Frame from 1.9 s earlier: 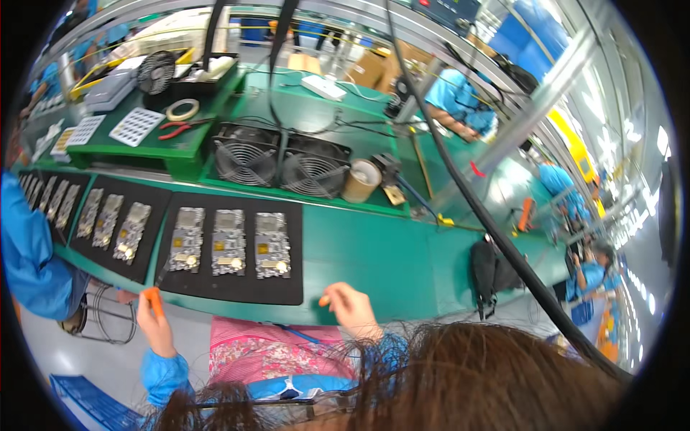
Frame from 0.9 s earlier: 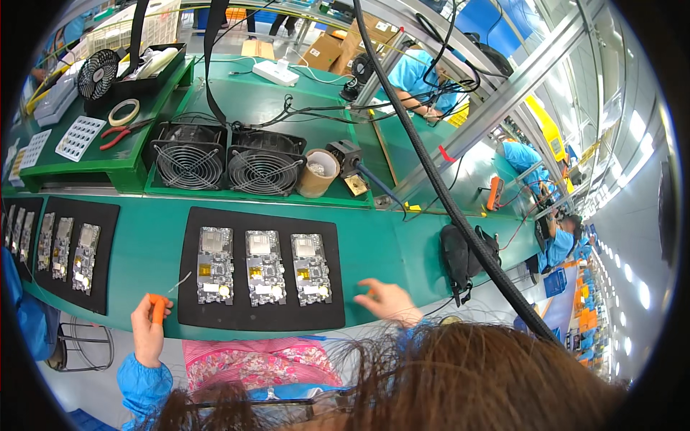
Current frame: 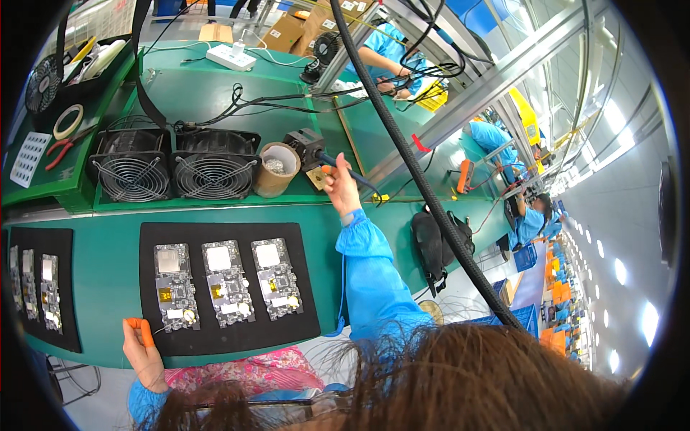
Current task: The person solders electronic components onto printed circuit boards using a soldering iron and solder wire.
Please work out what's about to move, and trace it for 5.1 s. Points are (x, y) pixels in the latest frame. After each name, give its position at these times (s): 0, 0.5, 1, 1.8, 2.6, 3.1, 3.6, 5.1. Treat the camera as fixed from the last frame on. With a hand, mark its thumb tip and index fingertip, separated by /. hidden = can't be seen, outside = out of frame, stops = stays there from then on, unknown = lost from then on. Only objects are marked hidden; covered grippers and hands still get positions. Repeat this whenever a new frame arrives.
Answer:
blue-handled soldering iron: (337, 166) (351, 198) (247, 300) (240, 319) (237, 320) stops
thin solder wire: (154, 333) (169, 339) (160, 325) (181, 338) (187, 335) stops
left hand: (143, 325)/(141, 324) (149, 340)/(150, 341) (154, 333)/(152, 328) (179, 347)/(170, 342) (185, 345)/(176, 339) (190, 342)/(184, 336) (191, 341)/(186, 335) (184, 346)/(179, 341)
right hand: (342, 156)/(336, 161) (371, 197)/(357, 188) (243, 302)/(246, 292) (243, 320)/(247, 315) (239, 325)/(244, 320) stops

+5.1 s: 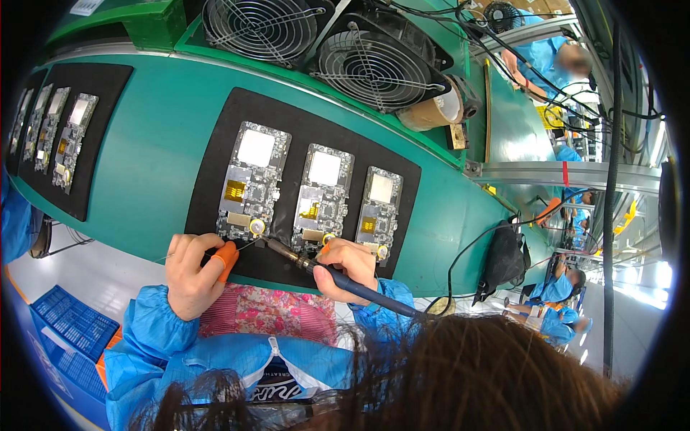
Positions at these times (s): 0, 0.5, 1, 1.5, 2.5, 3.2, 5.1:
black foam mat with three circuit boards: (309, 194) (309, 194) (309, 194) (309, 194) (311, 197) (266, 188) (266, 188)
blue-handled soldering iron: (334, 276) (339, 277) (332, 278) (325, 278) (432, 255) (374, 262) (357, 277)
thin solder wire: (241, 248) (220, 252) (233, 249) (236, 246) (184, 193) (204, 230) (239, 237)
left hand: (226, 258)/(224, 253) (213, 258)/(203, 243) (217, 261)/(216, 252) (220, 259)/(220, 254) (163, 217)/(172, 209) (182, 235)/(179, 225) (232, 251)/(234, 237)
right hand: (313, 269)/(324, 260) (325, 271)/(337, 263) (312, 271)/(323, 264) (304, 271)/(316, 262) (442, 244)/(433, 244) (367, 253)/(370, 245) (342, 263)/(349, 265)

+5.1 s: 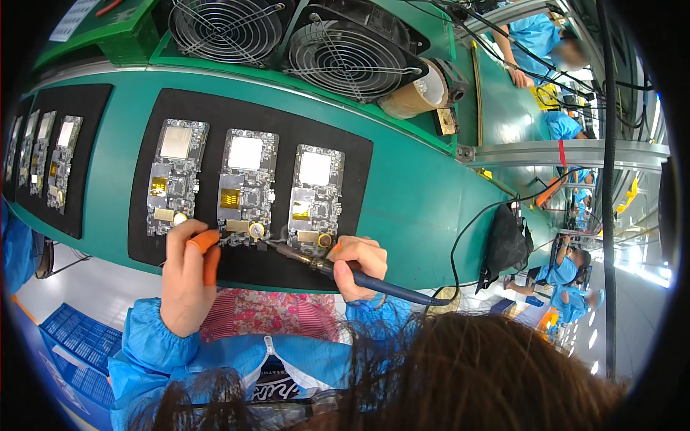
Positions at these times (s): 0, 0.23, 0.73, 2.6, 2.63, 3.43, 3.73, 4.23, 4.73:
blue-handled soldering iron: (345, 274) (343, 274) (335, 278) (398, 270) (399, 271) (395, 272) (394, 272) (404, 271) (392, 280)
thin solder wire: (224, 241) (217, 253) (235, 247) (307, 262) (307, 261) (315, 255) (317, 260) (318, 259) (301, 258)
left hand: (219, 256)/(219, 242) (211, 260)/(205, 247) (222, 258)/(215, 252) (290, 271)/(287, 267) (290, 271)/(287, 266) (296, 268)/(299, 260) (298, 273)/(304, 265) (299, 272)/(309, 262) (284, 270)/(285, 259)
right hand: (329, 261)/(337, 263) (329, 262)/(335, 262) (316, 264)/(320, 261) (391, 260)/(391, 262) (391, 261)/(391, 262) (386, 261)/(384, 262) (383, 262)/(386, 265) (401, 260)/(396, 262) (385, 269)/(386, 269)

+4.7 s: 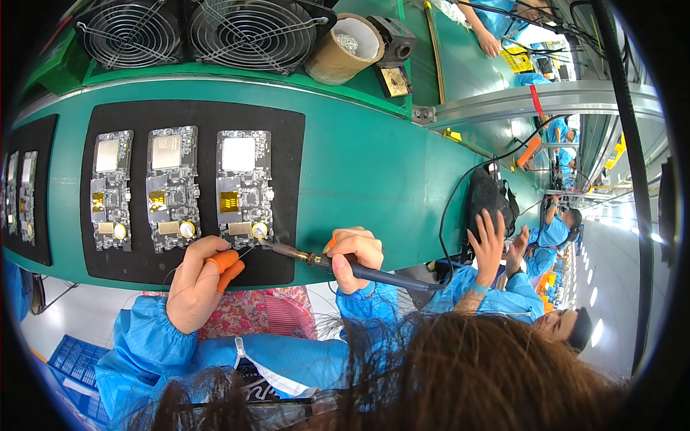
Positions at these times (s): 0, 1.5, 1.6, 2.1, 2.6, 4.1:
black foam mat with three circuit boards: (187, 191) (186, 187) (187, 185) (188, 187) (231, 191) hidden
black foam mat with three circuit boards: (25, 192) (25, 192) (25, 192) (25, 192) (25, 192) (37, 169)
blue-handled soldering iron: (343, 267) (356, 268) (346, 269) (346, 265) (408, 274) hidden
left hand: (230, 268)/(226, 256) (83, 254)/(78, 232) (85, 254)/(79, 232) (87, 254)/(79, 231) (128, 269)/(110, 240) unknown
right hand: (332, 255)/(335, 255) (349, 257)/(348, 254) (336, 256)/(338, 256) (329, 250)/(333, 255) (421, 278)/(409, 262) (304, 217)/(309, 205)

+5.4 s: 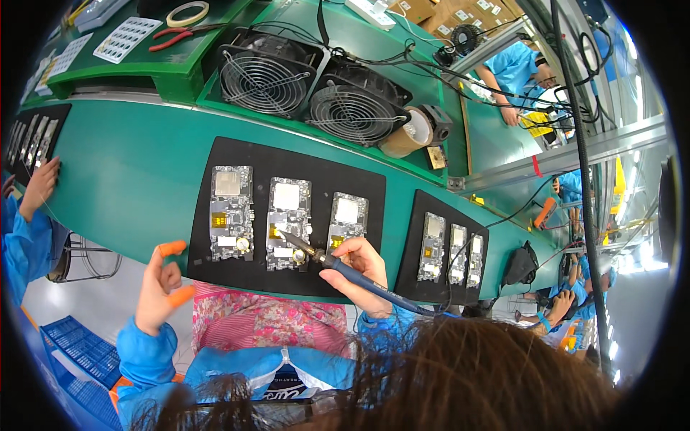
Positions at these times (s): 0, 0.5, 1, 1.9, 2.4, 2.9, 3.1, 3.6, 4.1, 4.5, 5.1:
blue-handled soldering iron: (345, 269) (324, 275) (314, 276) (313, 277) (319, 276) (308, 278) (307, 278) (307, 277) (363, 281) (372, 286) (365, 288)
thin solder wire: (178, 259) (229, 259) (234, 267) (238, 262) (222, 259) (232, 262) (232, 261) (239, 258) (241, 262) (288, 278) (286, 272)
left hand: (191, 278)/(186, 250) (218, 267)/(215, 259) (219, 280)/(218, 272) (224, 278)/(224, 266) (217, 267)/(214, 254) (222, 275)/(216, 265) (222, 272)/(216, 264) (230, 269)/(227, 258) (223, 266)/(221, 250) (271, 285)/(270, 275) (270, 280)/(270, 274)
right hand: (322, 269)/(336, 254) (301, 264)/(308, 262) (297, 266)/(304, 263) (295, 267)/(302, 266) (302, 267)/(309, 265) (292, 269)/(298, 267) (289, 270)/(297, 267) (289, 269)/(297, 267) (354, 270)/(356, 270) (365, 275)/(365, 277) (353, 277)/(356, 279)

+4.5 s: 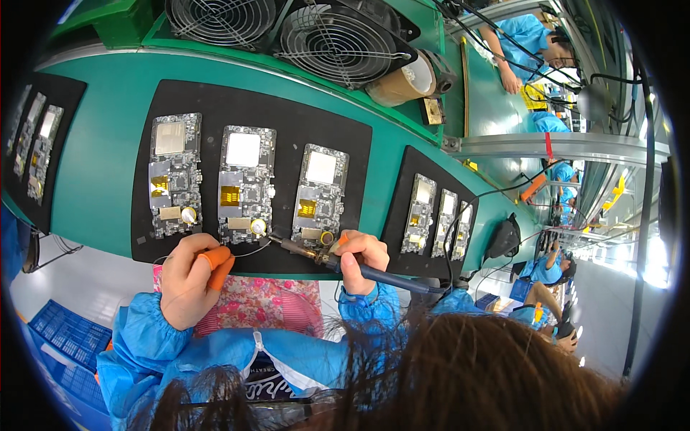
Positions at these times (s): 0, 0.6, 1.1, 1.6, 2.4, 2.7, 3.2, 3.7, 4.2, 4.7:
black foam mat with three circuit boards: (250, 181) (250, 181) (250, 181) (250, 181) (250, 181) (250, 181) (249, 181) (215, 173) stops
blue-handled soldering iron: (349, 266) (341, 268) (339, 268) (342, 271) (335, 269) (347, 271) (385, 251) (367, 263) (360, 270) (358, 271)
thin solder wire: (247, 254) (245, 246) (254, 242) (239, 248) (251, 241) (246, 243) (219, 244) (265, 255) (262, 253) (268, 251)
left hand: (228, 263)/(224, 252) (227, 256)/(225, 251) (233, 252)/(237, 248) (220, 261)/(220, 248) (234, 258)/(238, 242) (229, 259)/(229, 243) (207, 255)/(207, 234) (241, 263)/(240, 254) (246, 264)/(245, 256) (252, 264)/(251, 255)
right hand: (341, 253)/(342, 253) (326, 254)/(331, 255) (326, 254)/(332, 257) (328, 256)/(332, 256) (317, 255)/(324, 258) (336, 256)/(339, 256) (397, 236)/(385, 242) (367, 246)/(360, 246) (349, 258)/(352, 260) (346, 257)/(350, 260)

